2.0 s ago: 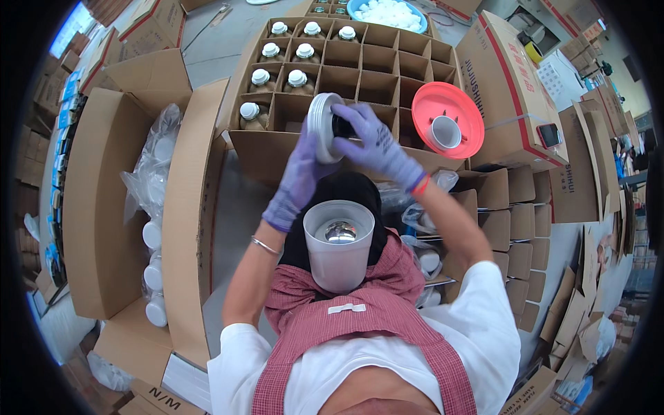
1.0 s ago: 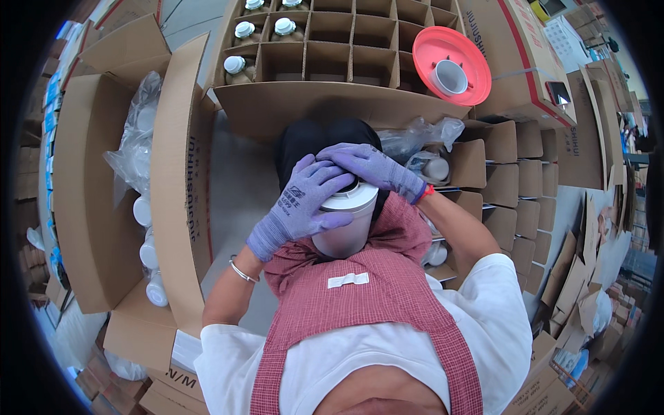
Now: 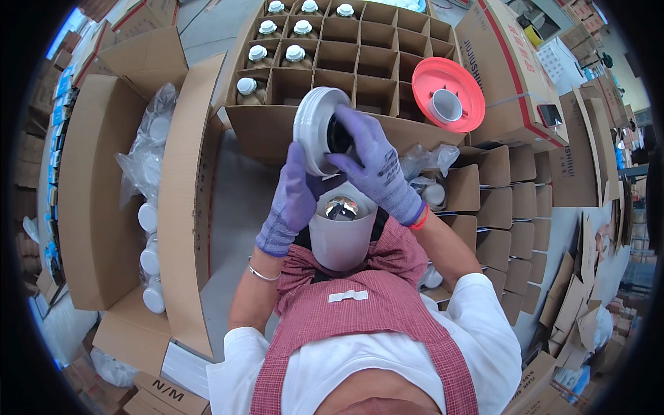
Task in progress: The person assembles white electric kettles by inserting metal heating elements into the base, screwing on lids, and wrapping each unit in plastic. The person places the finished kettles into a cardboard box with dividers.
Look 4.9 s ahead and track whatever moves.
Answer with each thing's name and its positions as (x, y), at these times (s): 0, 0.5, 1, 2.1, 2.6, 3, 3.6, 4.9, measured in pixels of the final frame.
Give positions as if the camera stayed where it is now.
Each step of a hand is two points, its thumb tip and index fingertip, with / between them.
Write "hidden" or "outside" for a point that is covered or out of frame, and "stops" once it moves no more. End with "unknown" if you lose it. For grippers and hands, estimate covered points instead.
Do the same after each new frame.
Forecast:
white kettle body with handle: (341, 230) (341, 230) (341, 230) (366, 249) (361, 249) (356, 251) (377, 193) (366, 79)
white round base lid with black center: (323, 132) (335, 175) (342, 211) (405, 249) (401, 247) (393, 252) (422, 205) (336, 40)
left hand: (286, 148)/(330, 137) (321, 200)/(336, 157) (343, 233)/(337, 197) (338, 223)/(349, 230) (338, 228)/(348, 231) (337, 220)/(346, 226) (374, 205)/(390, 197) (352, 117)/(358, 100)
right hand: (337, 152)/(340, 113) (374, 149)/(369, 150) (333, 201)/(319, 187) (398, 217)/(391, 207) (393, 228)/(385, 205) (385, 237)/(379, 212) (405, 192)/(400, 174) (454, 98)/(465, 86)

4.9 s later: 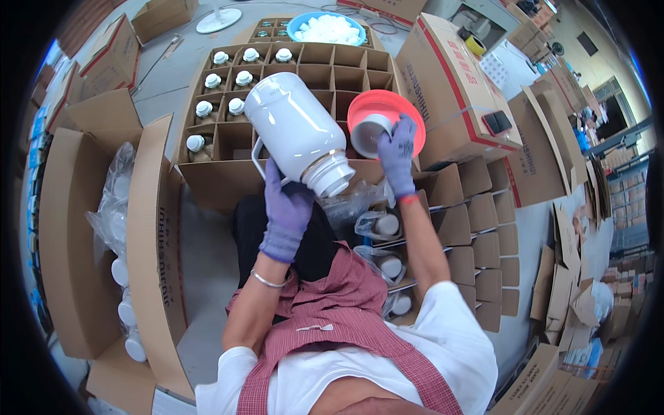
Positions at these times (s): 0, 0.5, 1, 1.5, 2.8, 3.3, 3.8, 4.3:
white kettle body with handle: (295, 130) (277, 142) (251, 145) (229, 161) (287, 255) (288, 264) stops
white round base lid with black center: (270, 91) (248, 115) (217, 123) (220, 109) (300, 220) (283, 227) stops
white cup-shaped cap: (371, 136) (333, 181) (312, 172) (249, 229) (280, 309) (299, 307) stops
red two-pronged tool: hidden (382, 136) (382, 136) (383, 135) (306, 184) (389, 132) (387, 144) (387, 144)
clear plastic bag: hidden hidden hidden hidden hidden (105, 237) (105, 190) (279, 146)
left hand: (282, 170)/(289, 152) (269, 179)/(289, 164) (250, 186)/(269, 169) (199, 190)/(213, 175) (260, 268)/(253, 251) (100, 245)/(88, 242) (118, 157)/(122, 144) (206, 213)/(214, 147)
right hand: (388, 131)/(398, 117) (338, 208)/(329, 193) (321, 197)/(339, 161) (357, 147)/(360, 141) (300, 203)/(302, 197) (391, 134)/(396, 128) (246, 145)/(241, 112) (301, 110)/(292, 94)

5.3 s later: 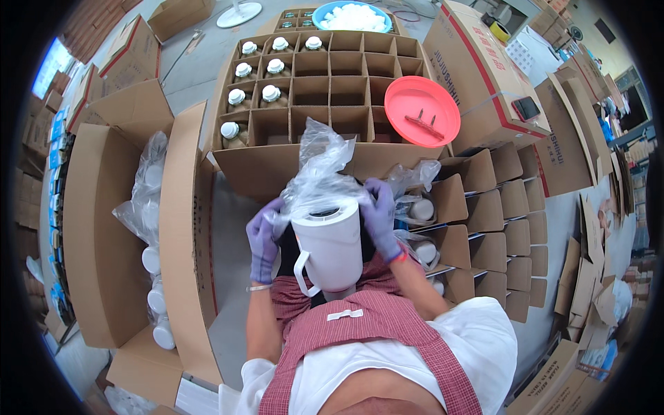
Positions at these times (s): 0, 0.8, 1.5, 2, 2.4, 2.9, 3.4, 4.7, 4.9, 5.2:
white kettle body with handle: (329, 249) (331, 246) (477, 341) (428, 330) hidden hidden hidden hidden hidden hidden
white round base lid with black center: (324, 213) (328, 209) (452, 328) hidden hidden hidden hidden hidden hidden hidden
white cup-shaped cap: (338, 294) (337, 295) (509, 352) (447, 331) hidden hidden hidden hidden hidden hidden
clear plastic bag: (320, 176) (339, 228) (483, 336) (421, 331) hidden hidden hidden hidden hidden hidden
white kettle body with handle: hidden hidden hidden hidden hidden (152, 187) (100, 140) (337, 225) (331, 255) (330, 252)
white cup-shaped cap: hidden hidden hidden hidden hidden hidden (110, 213) (423, 96) (413, 97) (413, 97)
white round base lid with black center: hidden hidden hidden hidden hidden hidden (97, 88) (334, 190) (318, 220) (325, 220)
left hand: (273, 214)/(281, 203) (311, 271)/(296, 239) (517, 325)/(529, 314) (293, 141)/(305, 127) (114, 196)/(118, 188) (148, 206)/(153, 203) (99, 215)/(108, 189) (330, 233)/(302, 194) (288, 212)/(285, 191) (263, 224)/(281, 218)
right hand: (362, 198)/(366, 188) (369, 286)/(368, 266) (497, 353)/(516, 333) (441, 341)/(459, 321) (457, 299)/(459, 289) (486, 258)/(484, 256) (271, 151)/(273, 85) (394, 118)/(406, 104) (330, 233)/(327, 215) (360, 210)/(357, 202)

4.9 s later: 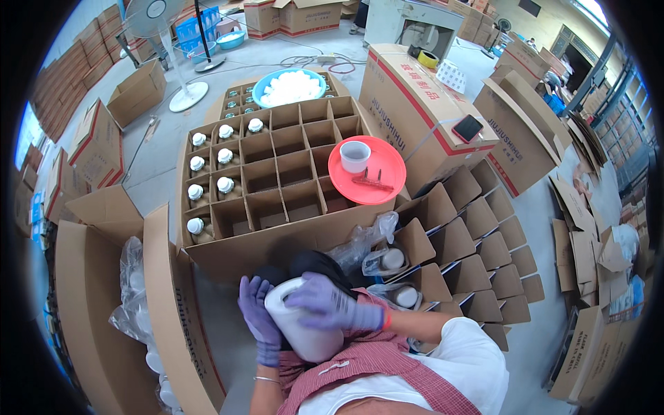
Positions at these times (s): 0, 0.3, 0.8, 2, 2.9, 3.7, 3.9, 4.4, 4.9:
white kettle body with handle: (309, 326) (308, 323) (308, 328) (304, 320) (304, 320) (273, 313) (274, 311) (280, 299) (279, 298)
white round base lid with black center: (289, 298) (296, 297) (281, 293) (297, 180) stops
shiny silver inner liner: (199, 231) (199, 231) (199, 231) (196, 229) (257, 257) hidden hidden hidden hidden
left hand: (262, 296)/(255, 277) (240, 312)/(255, 304) (283, 308)/(273, 272) (234, 267)/(237, 255) (238, 250)/(225, 224) (289, 332)/(279, 312) (290, 330)/(278, 312) (290, 329)/(280, 312) (261, 310)/(251, 293)
right hand: (302, 308)/(294, 293) (325, 280)/(321, 274) (292, 306)/(277, 275) (205, 230)/(194, 222) (308, 282)/(303, 254) (287, 321)/(268, 267) (282, 318)/(273, 264) (287, 290)/(286, 236) (309, 312)/(315, 256)

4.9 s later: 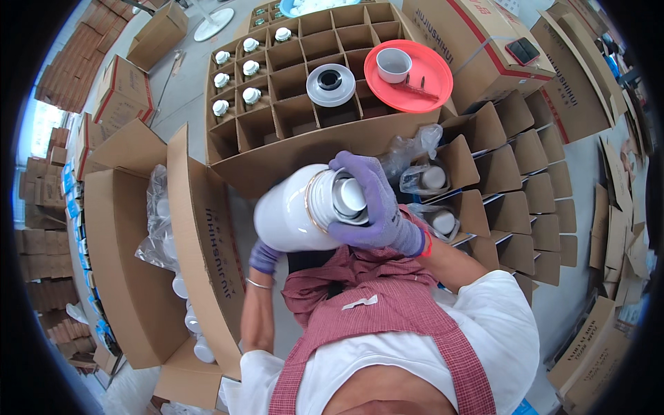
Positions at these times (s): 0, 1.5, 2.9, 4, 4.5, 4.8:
white kettle body with handle: (301, 211) (320, 251) (329, 250) (333, 267) (333, 223) (331, 218)
white round base lid with black center: (331, 84) (316, 142) (344, 218) (386, 256) (388, 176) (398, 182)
left hand: (288, 225)/(278, 206) (326, 181)/(296, 129) (296, 227)/(304, 201) (323, 222)/(336, 224) (311, 204)/(322, 200) (301, 211)/(311, 192)
right hand: (330, 228)/(339, 162) (303, 139)/(294, 130) (337, 225)/(313, 199) (376, 274)/(343, 249) (368, 182)/(352, 147) (376, 180)/(361, 150)

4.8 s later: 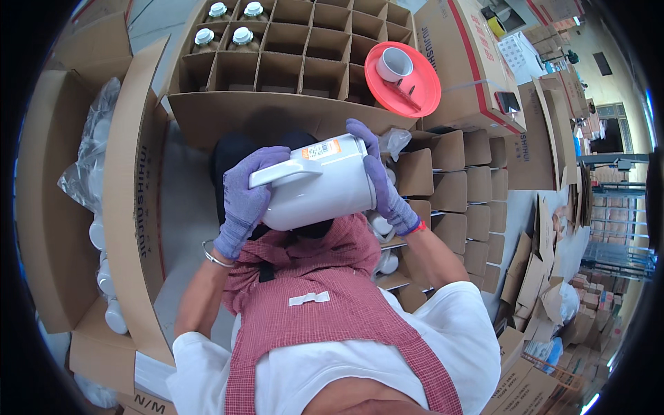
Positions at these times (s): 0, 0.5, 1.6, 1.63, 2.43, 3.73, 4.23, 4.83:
white kettle body with handle: (314, 187) (298, 252) (292, 243) (290, 241) (297, 231) (303, 254) (315, 211) (323, 167)
white round base lid with black center: (365, 171) (333, 268) (284, 222) (281, 219) (288, 206) (340, 256) (364, 205) (370, 165)
left hand: (266, 171)/(283, 154) (305, 215)/(314, 208) (275, 215)/(276, 203) (276, 215)/(272, 203) (266, 210)/(266, 184) (283, 210)/(292, 215) (272, 166)/(287, 170) (266, 147)/(276, 142)
right hand: (360, 162)/(349, 128) (346, 316)/(292, 291) (288, 184)/(271, 180) (288, 182)/(270, 179) (277, 184)/(265, 158) (331, 299)/(309, 262) (351, 222)/(354, 168) (394, 157)/(388, 117)

